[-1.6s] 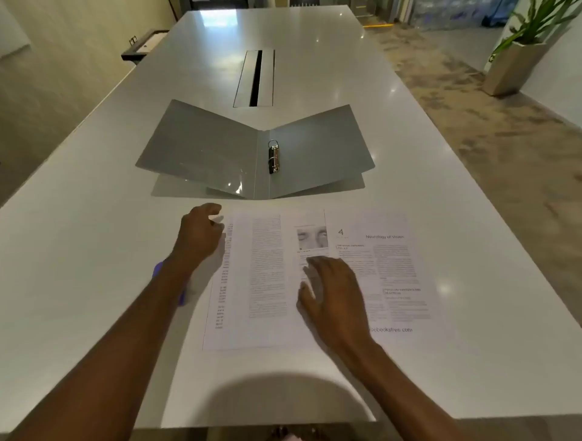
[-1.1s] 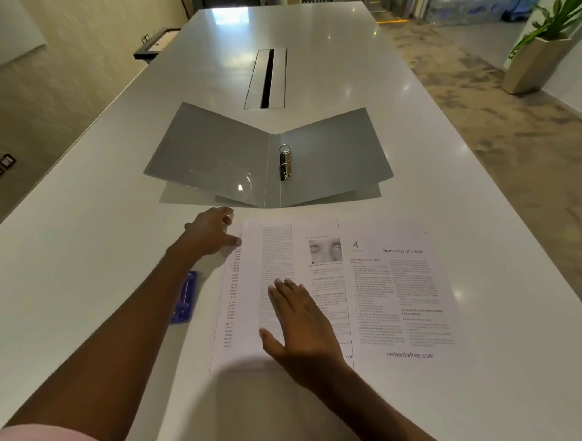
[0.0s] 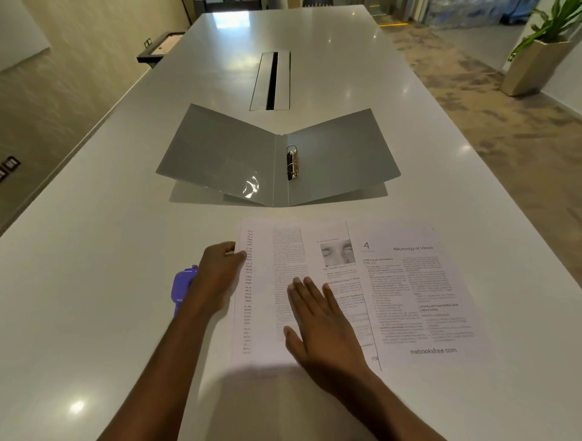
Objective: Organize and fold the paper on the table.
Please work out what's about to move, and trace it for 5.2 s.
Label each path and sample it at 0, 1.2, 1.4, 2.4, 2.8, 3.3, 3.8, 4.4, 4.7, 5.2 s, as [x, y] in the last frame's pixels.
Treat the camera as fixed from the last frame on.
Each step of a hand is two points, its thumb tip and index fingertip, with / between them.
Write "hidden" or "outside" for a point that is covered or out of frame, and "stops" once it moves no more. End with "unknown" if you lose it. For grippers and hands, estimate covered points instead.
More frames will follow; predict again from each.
stack of printed paper sheets: [350, 293] [349, 299] [344, 301] [319, 304] [317, 305] [299, 303] [290, 302] [303, 243] [316, 218] [317, 222]
left hand: [243, 254]/[250, 250] [245, 259]/[254, 265] [248, 260]/[261, 263] [249, 264]/[264, 263] [250, 264]/[264, 266] [248, 260]/[261, 267] [255, 263]/[263, 259] [256, 212]/[258, 198] [276, 206]/[276, 194] [284, 229]/[284, 218]
right hand: [284, 322]/[290, 281] [331, 350]/[339, 308] [315, 351]/[323, 309] [252, 356]/[268, 312] [335, 313]/[341, 279] [298, 322]/[306, 290] [275, 316]/[289, 280] [345, 236]/[337, 229] [357, 223]/[350, 214] [343, 245]/[342, 229]

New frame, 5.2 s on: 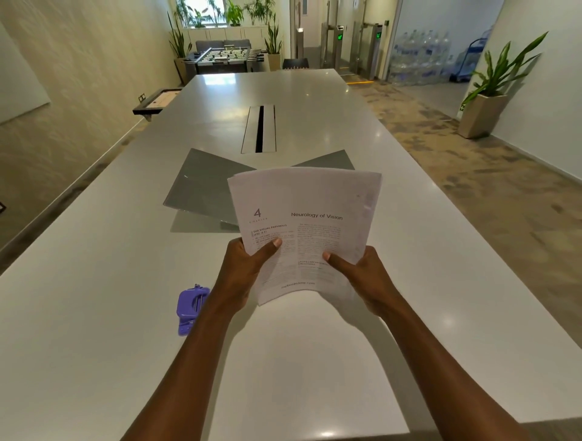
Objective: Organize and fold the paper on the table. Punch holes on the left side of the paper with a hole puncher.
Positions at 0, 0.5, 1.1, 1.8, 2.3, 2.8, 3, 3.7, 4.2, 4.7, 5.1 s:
stack of printed paper sheets: [305, 236] [281, 221] [297, 240] [313, 249] [315, 252] [311, 250] [305, 243] [315, 244] [316, 270] [275, 307] [258, 311]
left hand: [278, 243]/[277, 234] [269, 248]/[268, 238] [288, 264]/[278, 244] [267, 258]/[265, 246] [271, 273]/[267, 257] [267, 260]/[264, 250] [259, 249]/[258, 234] [268, 230]/[275, 214] [238, 209]/[238, 206] [174, 274]/[173, 275] [183, 298]/[189, 309]
right hand: [327, 254]/[326, 242] [339, 265]/[333, 257] [322, 272]/[330, 259] [357, 262]/[359, 253] [355, 273]/[358, 263] [364, 259]/[367, 241] [363, 217]/[384, 178] [332, 225]/[329, 217] [343, 245]/[339, 245] [299, 290]/[297, 286] [282, 295]/[283, 292]

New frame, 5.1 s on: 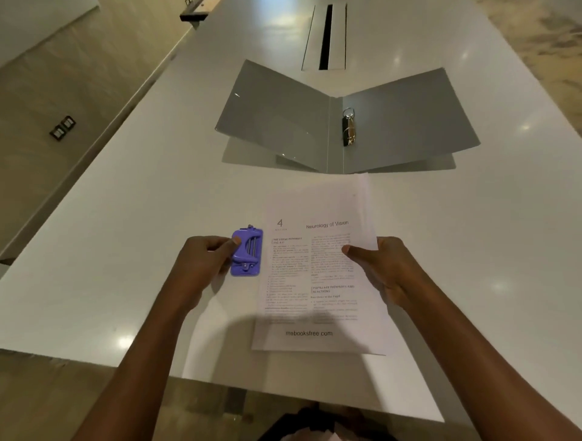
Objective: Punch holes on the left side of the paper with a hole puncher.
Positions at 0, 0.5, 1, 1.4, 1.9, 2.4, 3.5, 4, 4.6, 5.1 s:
stack of printed paper sheets: [316, 264] [312, 260] [299, 256] stops
left hand: [236, 239]/[242, 250] [237, 240]/[240, 246] [237, 237]/[238, 242] [236, 236]/[236, 242] [240, 233]/[236, 242] [241, 237]/[234, 242] [242, 241]/[232, 243] [242, 242]/[228, 250] [242, 234]/[231, 248] [243, 236]/[233, 247]
right hand: [345, 251]/[345, 246] [340, 248]/[339, 244] [325, 242]/[324, 238] stops

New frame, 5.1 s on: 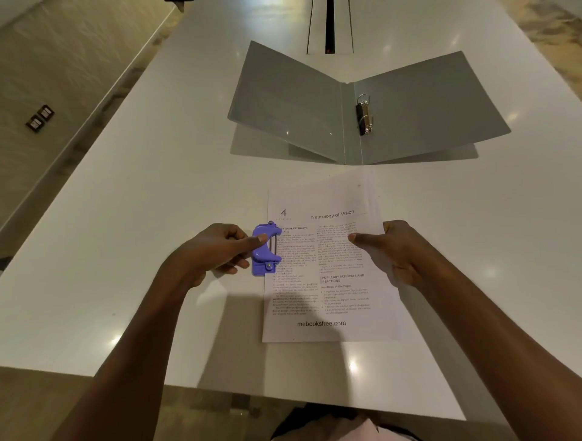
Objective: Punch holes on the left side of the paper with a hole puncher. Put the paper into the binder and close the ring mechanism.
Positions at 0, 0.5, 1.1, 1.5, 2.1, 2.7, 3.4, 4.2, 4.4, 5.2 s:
stack of printed paper sheets: [325, 255] [345, 256] [383, 256] [405, 238] [448, 222] [489, 179] [505, 184] [505, 246] [506, 248] [491, 247]
gray ring binder: [350, 121] [350, 121] [350, 121] [350, 121] [350, 121] [355, 119] [370, 152] [387, 231] [394, 230] [394, 227]
left hand: [264, 234]/[252, 246] [265, 233]/[252, 248] [303, 210]/[286, 194] [345, 231]/[347, 234] [385, 191]/[392, 205] [398, 157]/[394, 136] [427, 203]/[415, 175] [400, 324]/[419, 283] [428, 272]/[435, 244] [454, 276]/[452, 238]
right hand: [349, 238]/[349, 237] [370, 239]/[369, 238] [415, 242]/[409, 241] [445, 225]/[435, 220] [485, 225]/[472, 218] [530, 183]/[519, 179] [544, 186]/[534, 182] [536, 238]/[526, 238] [533, 238]/[523, 241] [542, 216]/[557, 212]

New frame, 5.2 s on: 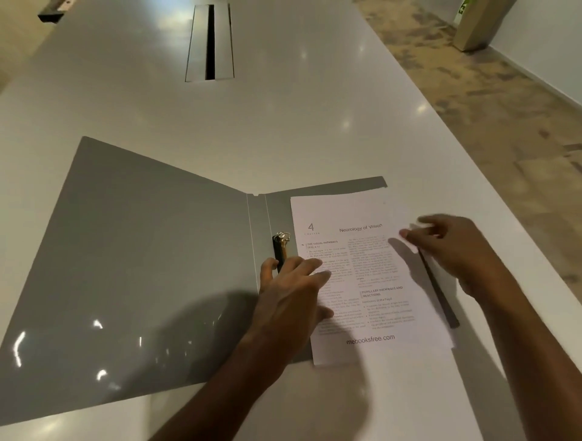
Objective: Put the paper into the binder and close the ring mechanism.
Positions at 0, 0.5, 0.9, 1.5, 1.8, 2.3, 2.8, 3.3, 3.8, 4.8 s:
left hand: [331, 311]/[326, 270] [330, 310]/[325, 273] [265, 236]/[268, 224] [279, 239]/[282, 237] [272, 240]/[274, 242] [270, 232]/[278, 243] [268, 219]/[270, 205] [301, 201]/[297, 208] [317, 196]/[296, 197] [301, 210]/[294, 211]
right hand: [400, 234]/[417, 224] [307, 212]/[301, 206] [295, 229]/[291, 221] [287, 233]/[283, 233] [291, 229]/[289, 235] [290, 231]/[290, 233] [306, 227]/[309, 211] [332, 261]/[338, 235] [329, 261]/[336, 235] [326, 263]/[336, 239]

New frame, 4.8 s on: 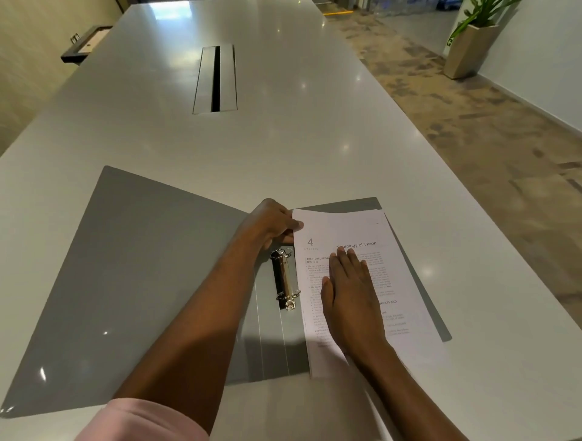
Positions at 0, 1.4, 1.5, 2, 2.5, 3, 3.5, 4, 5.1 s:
stack of printed paper sheets: [360, 288] [362, 251] [361, 251] [361, 244] [348, 254] [348, 264] [350, 266] [349, 264] [354, 268]
left hand: [300, 229]/[292, 230] [294, 205]/[294, 206] [293, 206]/[294, 208] [286, 210]/[287, 211] [277, 237]/[279, 235] [279, 246]/[276, 246] [277, 252]/[275, 251] [278, 251]/[276, 253] [287, 293]/[286, 300]
right hand: [323, 279]/[333, 256] [399, 241]/[390, 242] [400, 240]/[390, 240] [400, 232]/[392, 233] [382, 237]/[378, 241] [372, 244]/[375, 252] [374, 243]/[377, 253] [372, 242]/[377, 248] [379, 249]/[385, 256]

